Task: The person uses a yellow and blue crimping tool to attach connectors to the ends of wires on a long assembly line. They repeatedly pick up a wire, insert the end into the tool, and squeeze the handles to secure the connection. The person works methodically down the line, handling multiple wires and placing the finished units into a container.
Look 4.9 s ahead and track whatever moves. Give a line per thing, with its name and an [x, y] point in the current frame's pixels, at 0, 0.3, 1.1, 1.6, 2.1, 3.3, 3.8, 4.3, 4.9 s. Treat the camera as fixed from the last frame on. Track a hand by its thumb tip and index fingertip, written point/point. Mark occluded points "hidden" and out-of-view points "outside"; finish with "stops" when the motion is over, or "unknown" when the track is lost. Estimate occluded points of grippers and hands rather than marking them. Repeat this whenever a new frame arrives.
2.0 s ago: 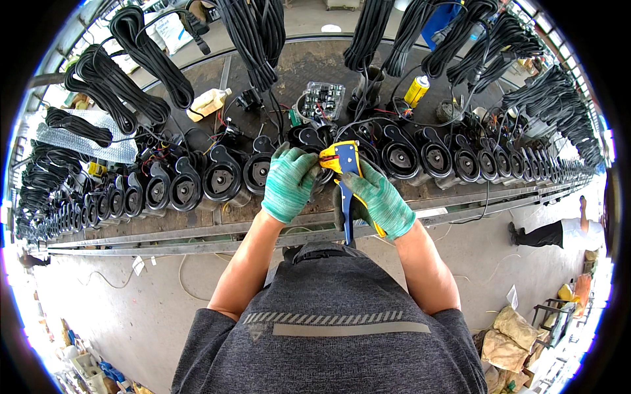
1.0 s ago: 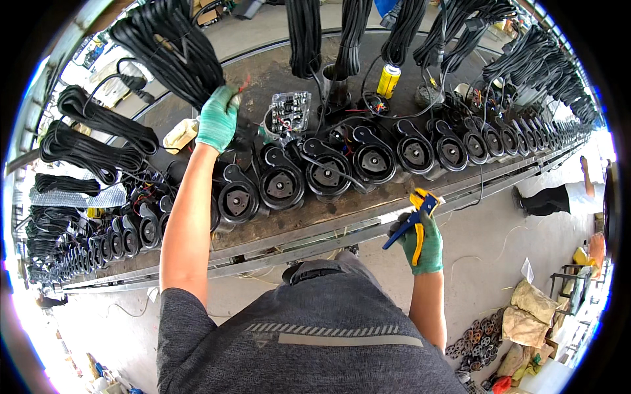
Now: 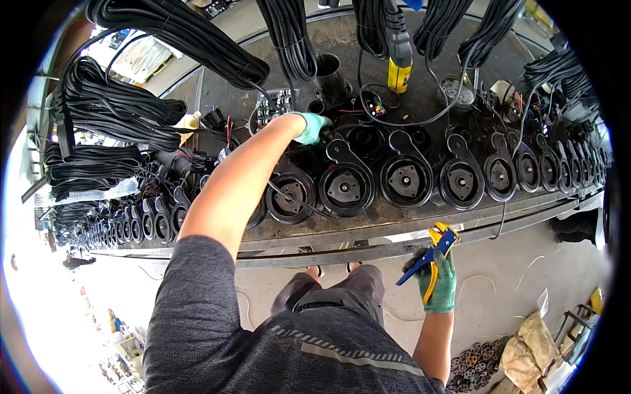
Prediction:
yellow and blue crimping tool: [438, 250] [437, 266] [338, 130] [356, 158] [349, 193] [327, 189] [375, 205] [341, 211] [340, 216]
black pump cap with wires: [320, 136] [319, 131] [305, 130] [296, 118] [284, 180] [294, 200] [298, 207] [309, 205] [312, 207]
left hand: [312, 142]/[329, 132] [309, 117]/[316, 102] [296, 116]/[302, 98] [283, 106]/[278, 96] [267, 171]/[263, 159] [309, 212]/[308, 188] [298, 190]/[299, 181] [305, 192]/[309, 183] [308, 195]/[309, 185]
right hand: [438, 252]/[435, 238] [437, 268]/[435, 252] [329, 144]/[330, 138] [348, 174]/[350, 150] [320, 205]/[339, 171] [317, 208]/[309, 172] [361, 210]/[357, 194] [341, 224]/[335, 201] [340, 231]/[334, 213]

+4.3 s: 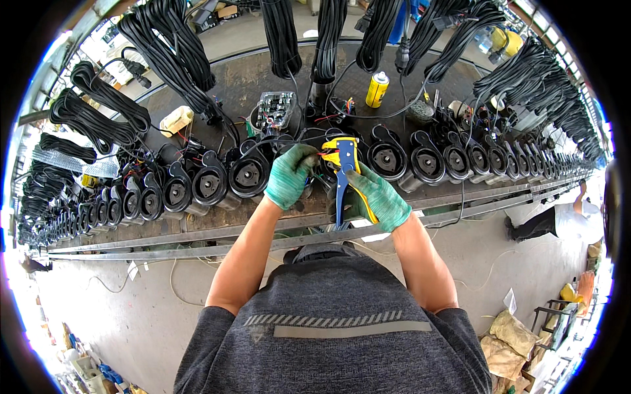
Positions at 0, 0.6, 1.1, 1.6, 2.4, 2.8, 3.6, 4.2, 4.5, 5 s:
yellow and blue crimping tool: [346, 167] [347, 168] [350, 164] [403, 182] [441, 235] [448, 234] [442, 225] [432, 222] [430, 218] [427, 198]
black pump cap with wires: [315, 169] [318, 170] [323, 167] [301, 147] [293, 122] stops
black pump cap with wires: [342, 111] [342, 111] [342, 111] [342, 111] [342, 111] [337, 116] [374, 96] [369, 157] [384, 155] [388, 151]
left hand: [312, 158]/[316, 152] [316, 160]/[317, 152] [317, 158]/[319, 152] [304, 124]/[305, 121] [337, 108]/[332, 106] [328, 115]/[326, 110] [361, 89]/[357, 89] [369, 150]/[369, 144] [382, 163]/[392, 152] [394, 168]/[399, 156]
right hand: [349, 172]/[338, 165] [349, 176]/[339, 171] [353, 167]/[344, 168] [408, 184]/[396, 176] [444, 236]/[436, 231] [449, 236]/[443, 231] [445, 226]/[437, 222] [434, 225]/[426, 217] [432, 221]/[425, 212] [424, 208]/[416, 193]

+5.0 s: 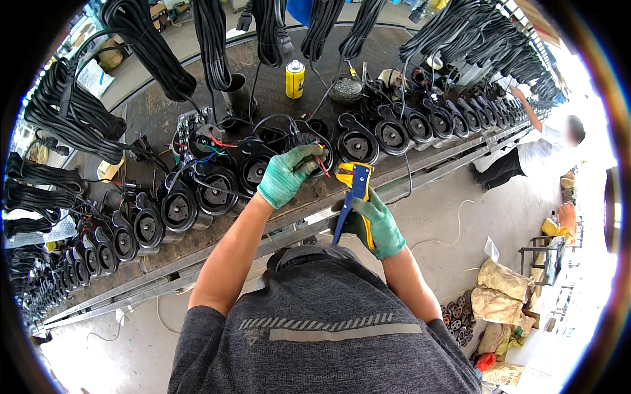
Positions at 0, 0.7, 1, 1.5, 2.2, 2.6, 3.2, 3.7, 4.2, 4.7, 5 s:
yellow and blue crimping tool: [358, 190] [343, 169] [348, 168] [339, 183] [341, 172] [341, 174] [342, 174] [393, 216] [424, 210] [447, 170] [452, 171]
black pump cap with wires: [308, 148] [306, 144] [307, 144] [308, 143] [306, 139] [305, 140] [305, 141] [297, 127] [244, 99] [263, 112] [263, 112]
left hand: [316, 166]/[320, 150] [308, 176]/[323, 161] [314, 176]/[327, 163] [312, 157]/[314, 148] [315, 160]/[315, 149] [316, 160]/[315, 149] [316, 167]/[317, 155] [297, 114]/[299, 107] [273, 106]/[275, 100] [353, 88]/[345, 84] [361, 71]/[362, 77]
right hand: [355, 204]/[346, 186] [334, 186]/[337, 161] [339, 185]/[343, 160] [335, 200]/[336, 174] [335, 182]/[337, 163] [336, 188]/[340, 164] [336, 184]/[337, 168] [394, 217]/[390, 203] [425, 209]/[421, 202] [447, 172]/[440, 166] [453, 172]/[445, 168]

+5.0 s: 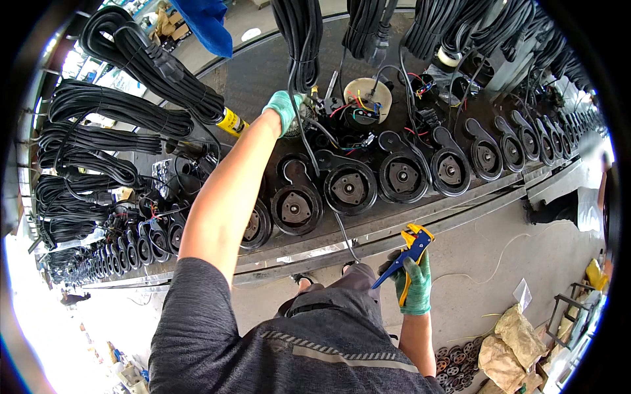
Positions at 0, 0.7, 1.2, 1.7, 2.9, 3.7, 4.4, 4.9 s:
yellow and blue crimping tool: [414, 251] [316, 212] [322, 231] [326, 233] [364, 233] [416, 229] [457, 244] [459, 238]
black pump cap with wires: [299, 123] [267, 210] [281, 201] [280, 202] [301, 223] [319, 232] [258, 139] [257, 157]
left hand: [304, 95]/[306, 103] [306, 239]/[312, 228] [296, 252]/[296, 243] [258, 187]/[263, 183] [314, 223]/[316, 202] [297, 202]/[306, 192] [253, 115]/[254, 113] [253, 130]/[253, 123]
right hand: [408, 259]/[409, 241] [309, 236]/[300, 205] [310, 249]/[311, 219] [316, 249]/[314, 224] [357, 263]/[357, 211] [416, 250]/[400, 205] [458, 246]/[453, 232] [458, 241]/[453, 230]

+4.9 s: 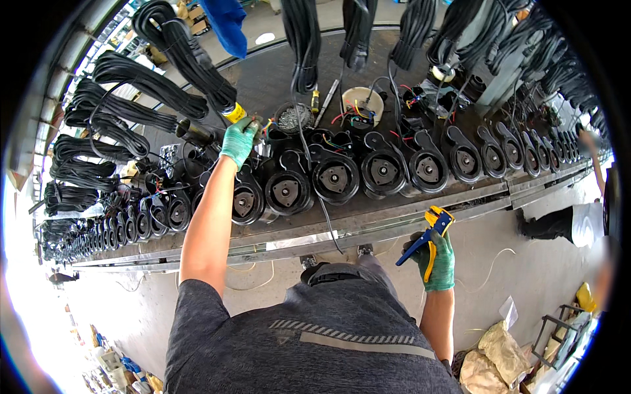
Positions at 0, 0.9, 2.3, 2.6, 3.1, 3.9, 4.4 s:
yellow and blue crimping tool: [435, 231] [455, 245] [382, 173] [382, 177] [381, 184] [379, 220] [374, 222]
black pump cap with wires: [335, 141] [348, 152] [357, 185] [354, 188] [354, 189] [343, 228] [340, 232]
left hand: [258, 123]/[259, 117] [348, 151]/[336, 150] [308, 204]/[301, 185] [326, 190]/[326, 182] [332, 162]/[339, 165] [341, 204]/[340, 193] [342, 208]/[341, 198]
right hand: [434, 233]/[430, 224] [455, 244]/[453, 236] [370, 184]/[383, 165] [368, 190]/[383, 171] [367, 199]/[382, 177] [379, 227]/[368, 209] [367, 234]/[364, 214]

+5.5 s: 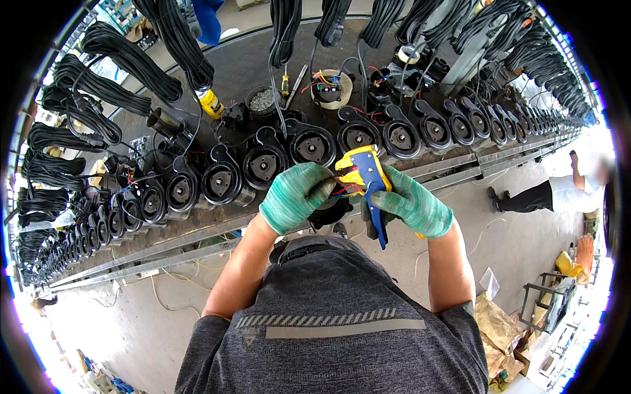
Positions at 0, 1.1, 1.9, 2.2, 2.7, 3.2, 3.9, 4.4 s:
yellow and blue crimping tool: [372, 180] [417, 172] [454, 199] [454, 207] [440, 190] [417, 186] [402, 153] [417, 130]
black pump cap with wires: [329, 205] [337, 200] [298, 116] stops
black pump cap with wires: [327, 92] [327, 92] [327, 92] [323, 91] [353, 94] [362, 152] [374, 157] [383, 155]
left hand: [330, 185]/[329, 174] [332, 164]/[329, 158] [300, 91]/[291, 85] [299, 89]/[295, 88] [322, 79]/[323, 78] [365, 166]/[371, 152] [380, 168]/[392, 152] [374, 137]/[374, 130]
right hand: [372, 197]/[361, 173] [420, 181]/[405, 162] [456, 200]/[447, 197] [456, 207]/[449, 202] [443, 192]/[434, 188] [411, 194]/[406, 178] [387, 164]/[395, 136] [412, 140]/[403, 118]

